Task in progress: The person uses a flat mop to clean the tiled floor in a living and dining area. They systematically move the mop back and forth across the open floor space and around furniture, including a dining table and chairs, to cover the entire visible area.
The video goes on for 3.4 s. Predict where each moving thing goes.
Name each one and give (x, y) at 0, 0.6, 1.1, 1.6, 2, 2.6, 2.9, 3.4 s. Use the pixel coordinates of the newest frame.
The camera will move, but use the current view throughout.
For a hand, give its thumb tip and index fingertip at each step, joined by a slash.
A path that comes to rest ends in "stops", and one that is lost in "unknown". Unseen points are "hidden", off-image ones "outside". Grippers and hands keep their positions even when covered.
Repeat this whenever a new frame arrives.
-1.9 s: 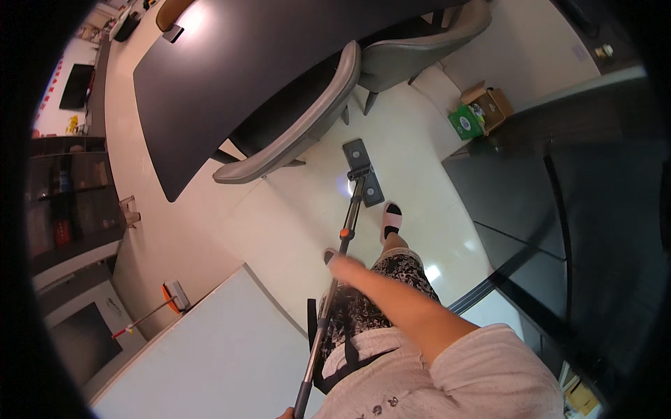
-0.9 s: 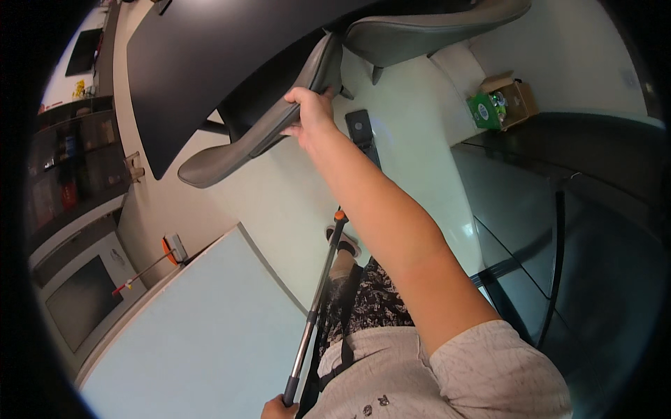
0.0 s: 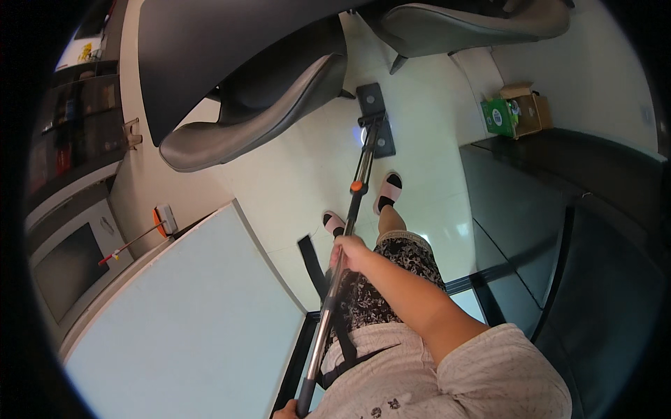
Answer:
flat mop with metal handle: (356, 189) (355, 93) (341, 126) (349, 94) (357, 113) (371, 200) (421, 129) (396, 146)
left hand: (309, 411)/(303, 402) (344, 300)/(329, 296) (342, 341)/(329, 332) (355, 256)/(339, 248) (348, 327)/(334, 320) (311, 406)/(304, 393) (359, 330)/(344, 319) (373, 341)/(360, 332)
right hand: (333, 240)/(335, 243) (349, 150)/(349, 155) (344, 191)/(349, 194) (351, 123)/(353, 125) (356, 194)/(361, 192) (345, 267)/(354, 267) (397, 177)/(397, 182) (397, 197)/(400, 201)

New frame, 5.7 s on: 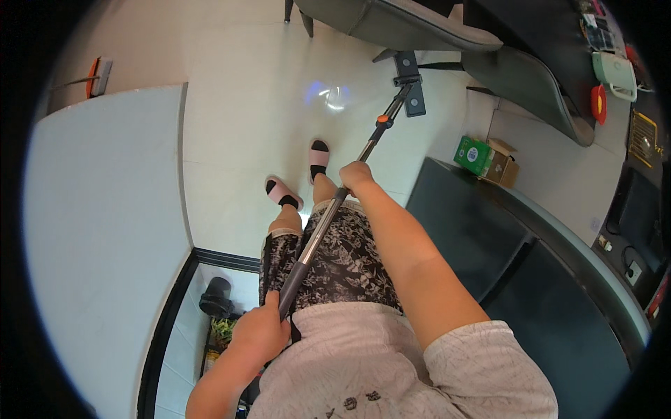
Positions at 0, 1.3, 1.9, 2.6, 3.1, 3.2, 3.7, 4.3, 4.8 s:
flat mop with metal handle: (383, 122) (259, 150) (279, 73) (234, 140) (293, 106) (285, 106) (195, 133) (230, 130) (262, 124)
left hand: (279, 323)/(268, 304) (173, 348)/(162, 325) (192, 208)/(190, 182) (178, 350)/(169, 320) (215, 322)/(209, 293) (198, 323)/(192, 297) (90, 339)/(83, 310) (127, 320)/(124, 296) (115, 296)/(117, 270)
right hand: (341, 176)/(341, 184) (252, 196)/(254, 200) (321, 88)/(325, 91) (251, 199)/(254, 201) (301, 162)/(302, 163) (288, 164)/(288, 166) (160, 197)/(160, 204) (204, 188)/(213, 189) (214, 174)/(227, 179)

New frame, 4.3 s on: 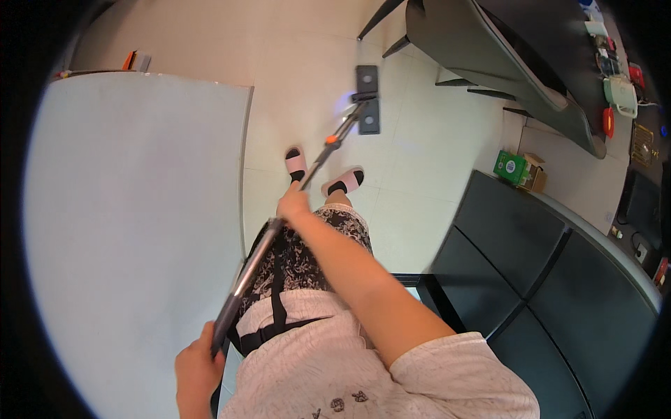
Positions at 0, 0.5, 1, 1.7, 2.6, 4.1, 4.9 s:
flat mop with metal handle: (331, 141) (375, 138) (356, 147) (420, 167) (441, 281) (433, 170) (465, 187)
left hand: (217, 355)/(210, 327) (209, 332)/(210, 300) (186, 348)/(182, 312) (218, 382)/(213, 359) (350, 360)/(345, 354) (193, 164)/(201, 142) (339, 224)/(330, 207)
right hand: (284, 200)/(294, 201) (304, 185)/(315, 190) (277, 192)/(279, 193) (327, 177)/(354, 176) (385, 259)/(390, 265) (359, 134)/(354, 142) (397, 157)/(394, 159)

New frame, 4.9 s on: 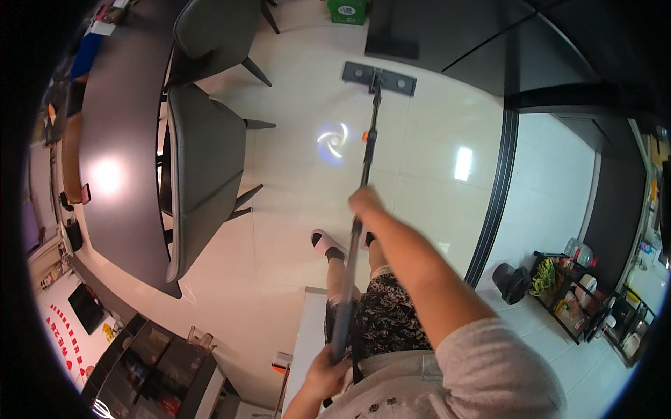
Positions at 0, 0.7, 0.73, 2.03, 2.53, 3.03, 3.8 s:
flat mop with metal handle: (370, 137) (344, 228) (348, 224) (413, 233) (291, 271) (415, 253) (344, 284)
left hand: (351, 360)/(346, 355) outside outside (241, 373)/(226, 359) (162, 385)/(156, 374) (250, 363)/(243, 348) (194, 362)/(190, 351)
right hand: (351, 200)/(355, 199) (318, 302)/(328, 299) (322, 297)/(333, 293) (344, 244)/(342, 249) (232, 294)/(231, 299) (354, 263)/(351, 266) (294, 285)/(298, 285)

